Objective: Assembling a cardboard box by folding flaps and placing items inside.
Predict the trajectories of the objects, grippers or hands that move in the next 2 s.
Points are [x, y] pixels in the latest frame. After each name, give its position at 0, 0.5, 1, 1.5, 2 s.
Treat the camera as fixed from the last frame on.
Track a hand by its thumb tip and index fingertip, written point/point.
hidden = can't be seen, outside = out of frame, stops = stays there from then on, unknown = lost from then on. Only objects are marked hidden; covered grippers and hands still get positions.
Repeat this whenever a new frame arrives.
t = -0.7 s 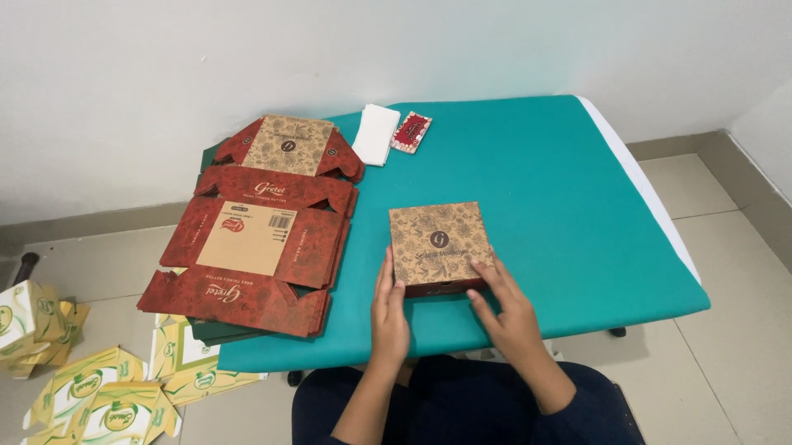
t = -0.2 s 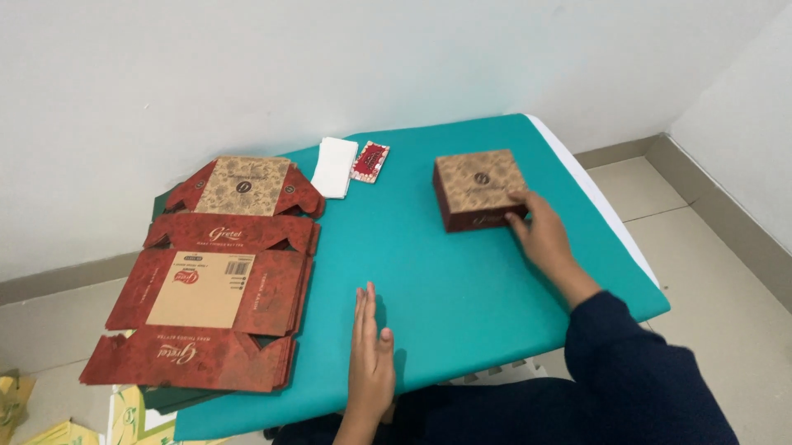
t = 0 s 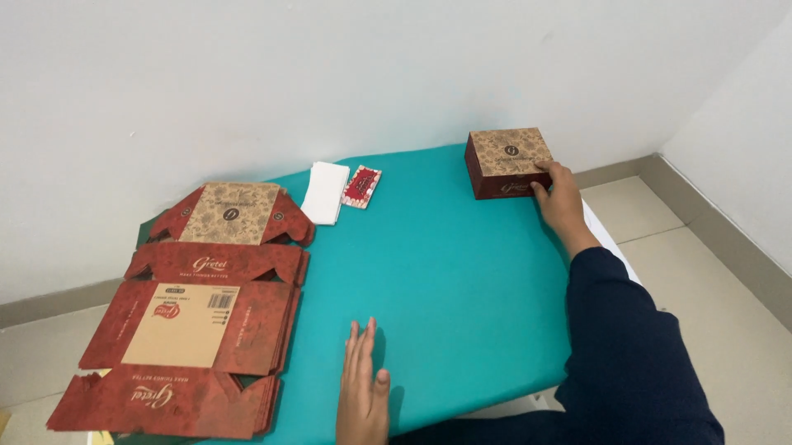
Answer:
assembled red and tan cardboard box: [509, 162] [510, 133] [503, 135] stops
stack of white napkins: [324, 193] [324, 193] [324, 193] [347, 194] [471, 212]
small red patterned cards: [361, 187] [361, 187] [361, 187] [381, 182] [485, 188]
right hand: [534, 183]/[538, 164] [536, 152]/[537, 131] [324, 221]/[310, 192] [329, 216]/[335, 203] [491, 239]/[458, 214]

